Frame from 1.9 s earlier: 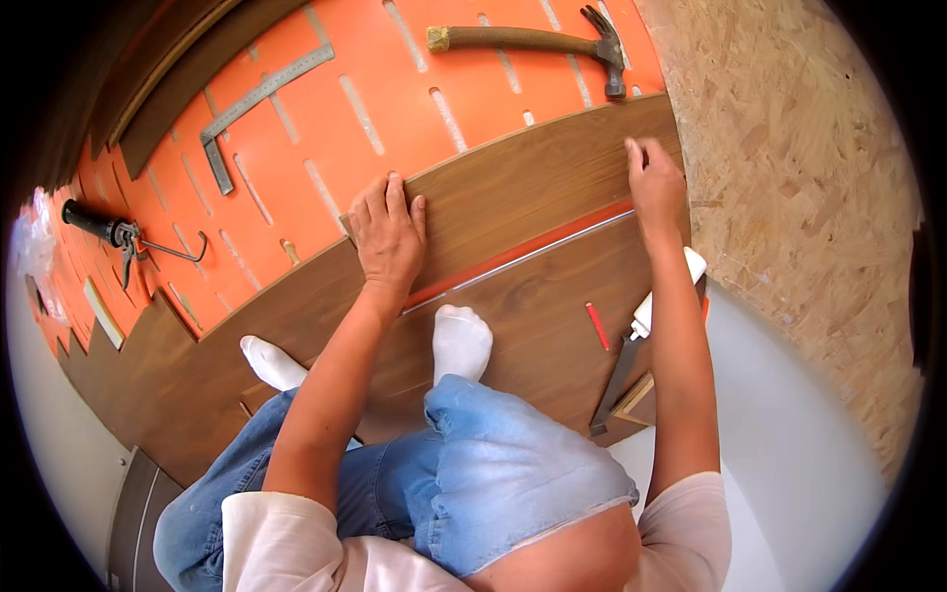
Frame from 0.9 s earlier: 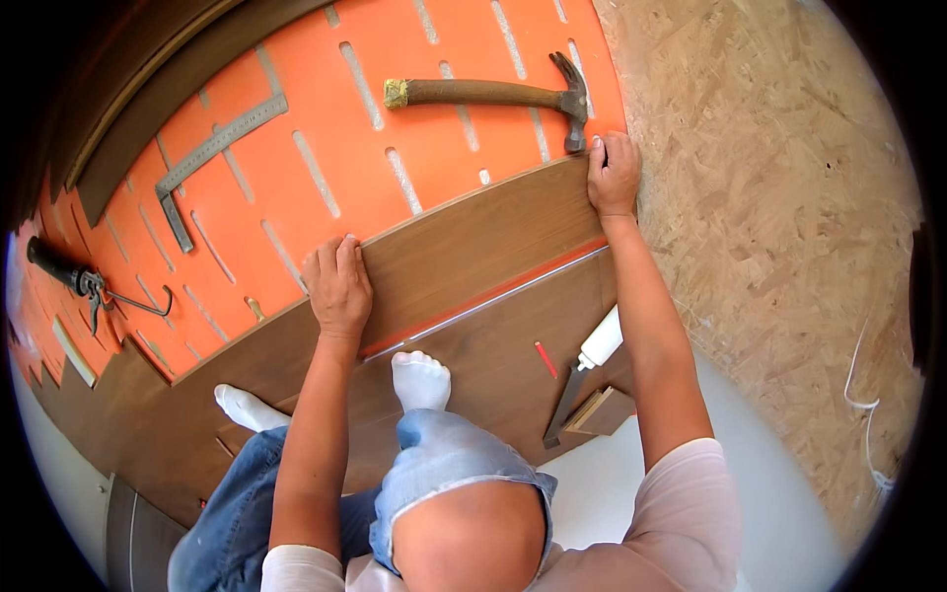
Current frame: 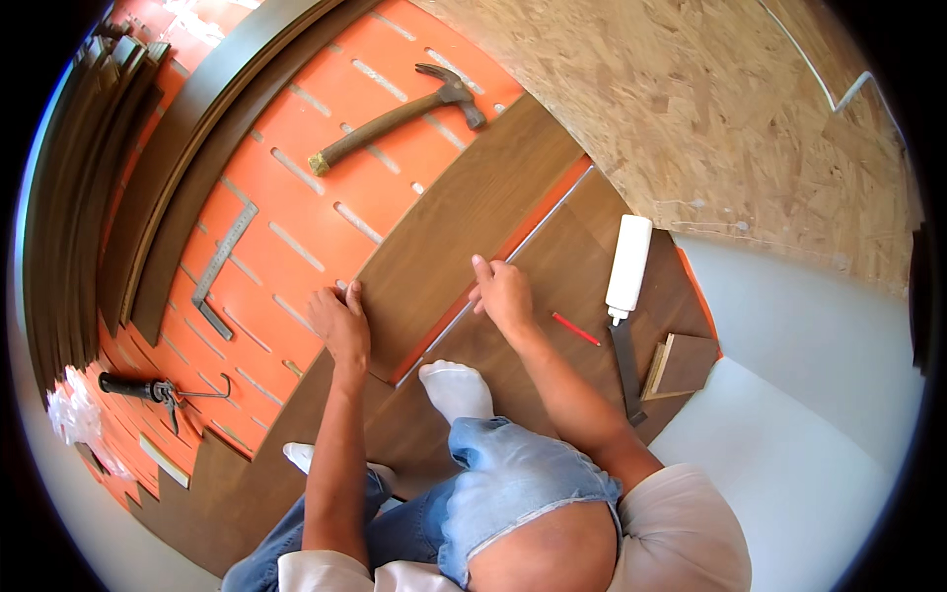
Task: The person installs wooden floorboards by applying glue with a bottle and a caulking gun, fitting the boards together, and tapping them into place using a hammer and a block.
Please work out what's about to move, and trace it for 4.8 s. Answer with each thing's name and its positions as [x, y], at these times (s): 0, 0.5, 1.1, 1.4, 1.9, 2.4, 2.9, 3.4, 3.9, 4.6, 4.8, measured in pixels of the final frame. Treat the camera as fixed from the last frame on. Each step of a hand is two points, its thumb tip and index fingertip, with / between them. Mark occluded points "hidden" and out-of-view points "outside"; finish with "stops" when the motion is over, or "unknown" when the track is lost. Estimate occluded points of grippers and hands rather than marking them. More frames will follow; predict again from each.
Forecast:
short brown wooden floorboard: [462, 225] [473, 234] [475, 236] [459, 238] [452, 242] [442, 232] [399, 197] [290, 209] [245, 217] [229, 192] [238, 189]
left hand: [356, 284]/[339, 294] [354, 287]/[344, 296] [345, 282]/[341, 293] [344, 289]/[338, 303] [331, 294]/[323, 310] [302, 298]/[299, 310] [235, 295]/[242, 315] [209, 321]/[222, 336] [241, 353]/[256, 370] [203, 333]/[227, 337] [198, 344]/[215, 337]
right hand: [477, 257]/[478, 285] [487, 250]/[486, 281] [489, 249]/[484, 280] [491, 255]/[483, 285] [500, 257]/[486, 288] [470, 261]/[457, 272] [381, 269]/[386, 291] [284, 262]/[307, 290] [210, 239]/[243, 266] [433, 212]/[434, 232] [568, 180]/[569, 184]

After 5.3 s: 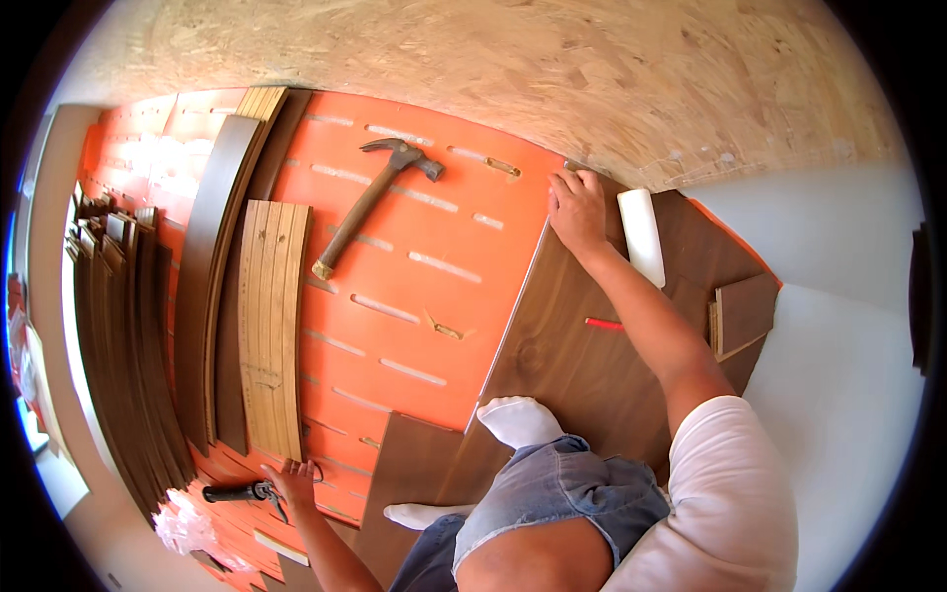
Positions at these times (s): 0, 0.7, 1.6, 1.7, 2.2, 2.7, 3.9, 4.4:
long orange underlay strip: hidden hidden hidden hidden hidden [536, 136] [458, 131] [458, 130]
left hand: [260, 463]/[291, 455] [462, 163]/[469, 154] [476, 150]/[481, 147] [483, 152]/[488, 150] [498, 163]/[502, 160] [503, 145]/[502, 147] [430, 158]/[421, 161] [532, 224]/[532, 198]
right hand: [553, 189]/[552, 178] [546, 194]/[547, 183] [541, 197]/[543, 184] [541, 200]/[542, 187] [536, 204]/[534, 185] [532, 204]/[530, 186] [526, 171]/[517, 167] [536, 171]/[535, 169]

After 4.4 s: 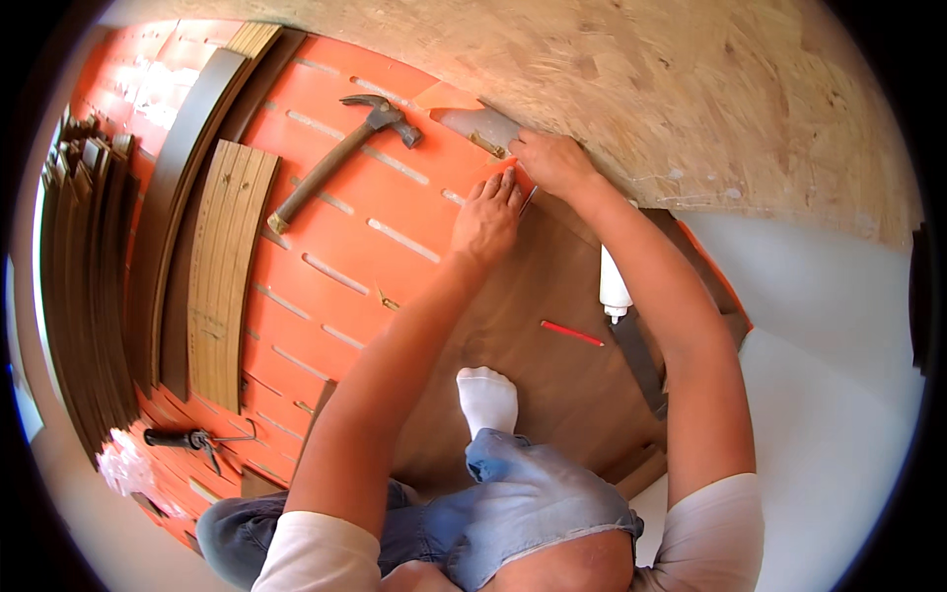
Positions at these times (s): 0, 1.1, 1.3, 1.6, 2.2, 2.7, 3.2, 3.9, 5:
small orange underlay scrap: [521, 163] [556, 147] [621, 135] [662, 285] [659, 296] [656, 305] stops
long orange underlay strip: [447, 98] [447, 98] [447, 98] [447, 98] [450, 95] [331, 44] [296, 37] [289, 49] [289, 49]
left hand: [508, 210]/[514, 183] [524, 213]/[527, 179] [525, 214]/[528, 182] [519, 211]/[522, 182] [446, 151]/[440, 126] [431, 153]/[435, 129] [440, 147]/[438, 124] [362, 238]/[363, 207] [203, 401]/[220, 394]
right hand: [524, 156]/[523, 154] [565, 162]/[561, 152] [614, 153]/[619, 138] [669, 277]/[683, 262] [478, 94]/[478, 84] [335, 15]/[348, 13] [242, 14]/outside [457, 254]/[451, 243] [226, 268]/[241, 265]

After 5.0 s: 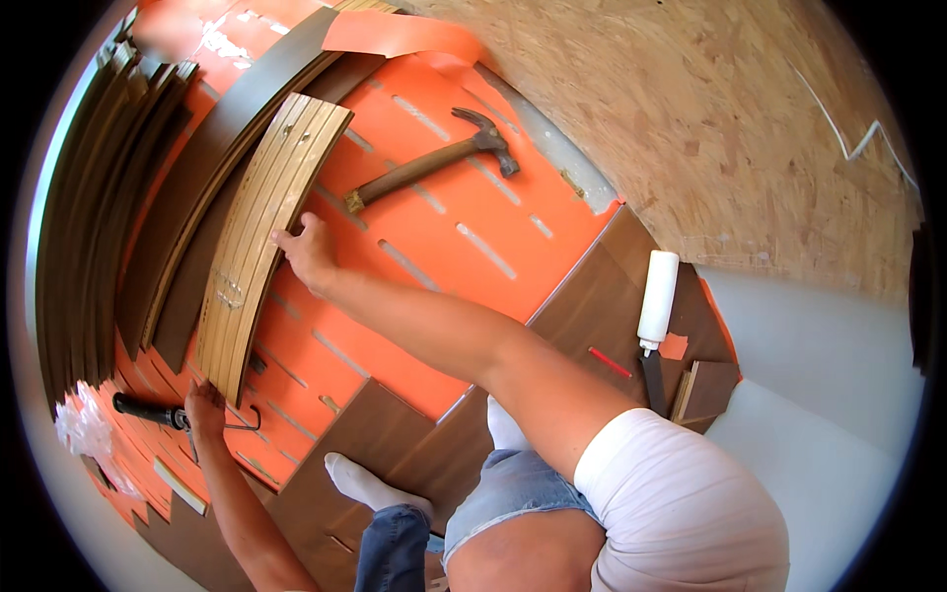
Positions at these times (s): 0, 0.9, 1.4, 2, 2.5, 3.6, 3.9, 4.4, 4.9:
short brown wooden floorboard: [259, 237] [414, 276] [494, 312] [499, 291] [502, 283] [506, 277] [509, 271] [502, 287] [501, 295]
left hand: [189, 378]/[209, 374] [361, 412]/[378, 435] [358, 360]/[344, 387] [396, 329]/[378, 344] [406, 322]/[388, 336] [407, 317]/[391, 330] [418, 307]/[396, 324] [437, 308]/[407, 319] [436, 341]/[409, 317]
right hand: [273, 233]/[288, 235] [458, 270]/[431, 259] [535, 330]/[520, 335] [531, 314]/[531, 332] [529, 305]/[531, 323] [529, 301]/[533, 320] [534, 295]/[540, 313] [543, 291]/[552, 307] [518, 199]/[526, 174]

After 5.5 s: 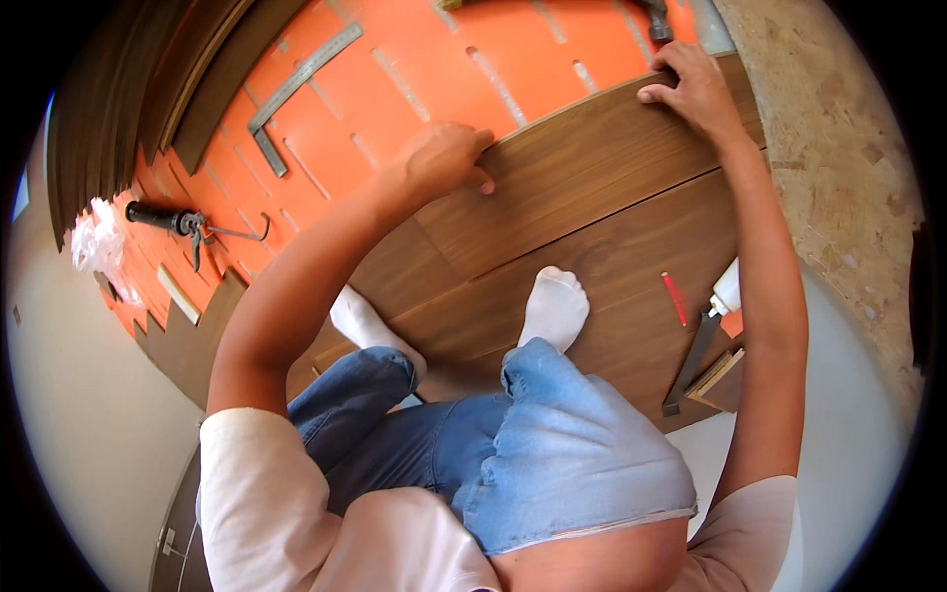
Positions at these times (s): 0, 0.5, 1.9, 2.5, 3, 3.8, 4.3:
short brown wooden floorboard: [592, 166] [591, 165] [589, 166] [592, 167] [567, 172] [568, 168] [578, 166]
left hand: [487, 187]/[476, 154] [486, 183]/[468, 157] [459, 162]/[454, 162] [445, 182]/[437, 166] [392, 169]/[384, 170] [444, 212]/[400, 195] [564, 225]/[524, 170]
right hand: [645, 87]/[664, 64] [630, 81]/[651, 66] [635, 74]/[648, 73] [634, 72]/[646, 72] [651, 150]/[627, 122] [539, 213]/[501, 196] [637, 109]/[632, 73]

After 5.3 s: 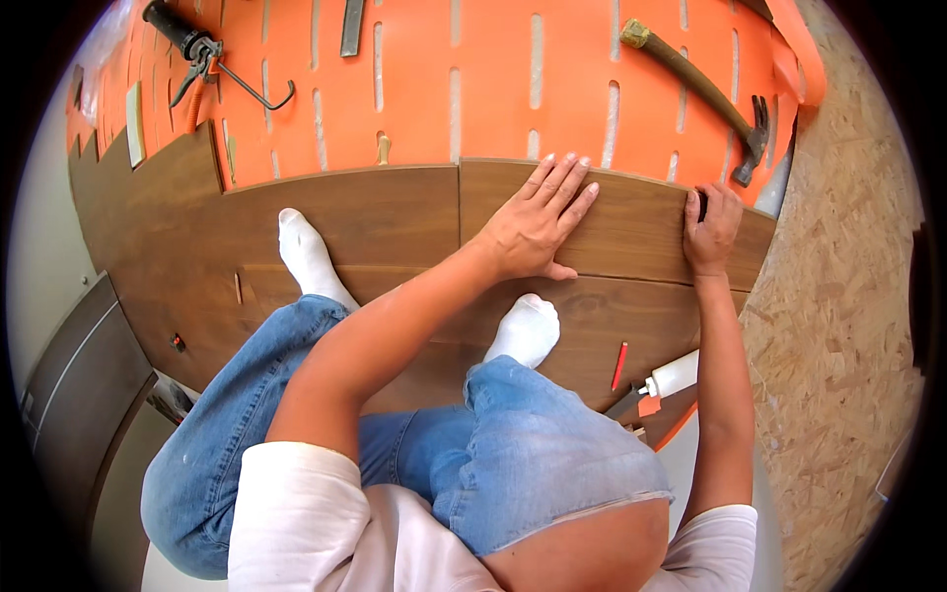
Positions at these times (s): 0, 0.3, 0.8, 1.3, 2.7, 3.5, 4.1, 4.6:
left hand: [572, 275]/[594, 187] [570, 273]/[607, 194] [542, 269]/[563, 186] [544, 273]/[579, 194] [516, 204]/[511, 161] [532, 170]/[519, 168] [525, 162]/[511, 159] [526, 161]/[511, 160]
right hand: [693, 193]/[703, 187] [697, 184]/[706, 187] [676, 181]/[687, 182] [683, 180]/[695, 182] [669, 166]/[681, 186] [630, 265]/[619, 223] [721, 299]/[715, 260] [598, 247]/[584, 202]

